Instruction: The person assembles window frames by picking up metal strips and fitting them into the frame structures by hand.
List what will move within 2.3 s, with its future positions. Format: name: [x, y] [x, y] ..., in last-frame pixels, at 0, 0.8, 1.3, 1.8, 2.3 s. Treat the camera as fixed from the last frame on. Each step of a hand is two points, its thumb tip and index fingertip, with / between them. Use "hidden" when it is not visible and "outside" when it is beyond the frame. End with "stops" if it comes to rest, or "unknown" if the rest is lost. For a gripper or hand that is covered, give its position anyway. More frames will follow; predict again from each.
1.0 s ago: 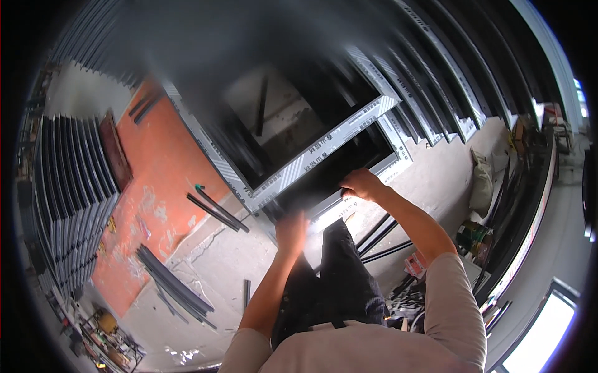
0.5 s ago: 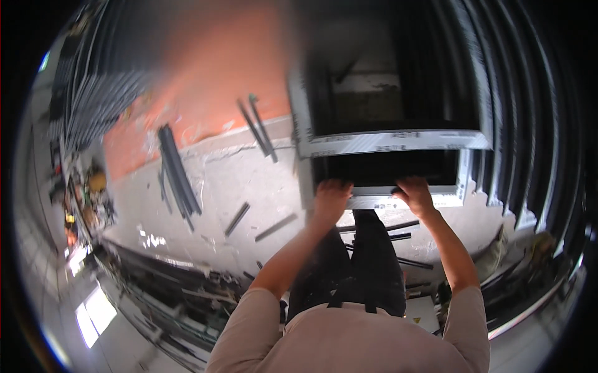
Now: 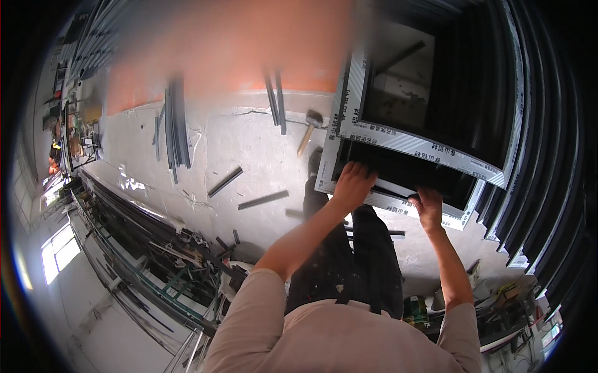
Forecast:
left hand: [369, 182]/[372, 175] [371, 206]/[369, 180] [353, 193]/[362, 175] [352, 193]/[359, 174] [374, 191]/[378, 175]
right hand: [408, 201]/[416, 186] [409, 198]/[413, 197] [403, 196]/[407, 197] [402, 201]/[408, 190] [414, 202]/[420, 188]

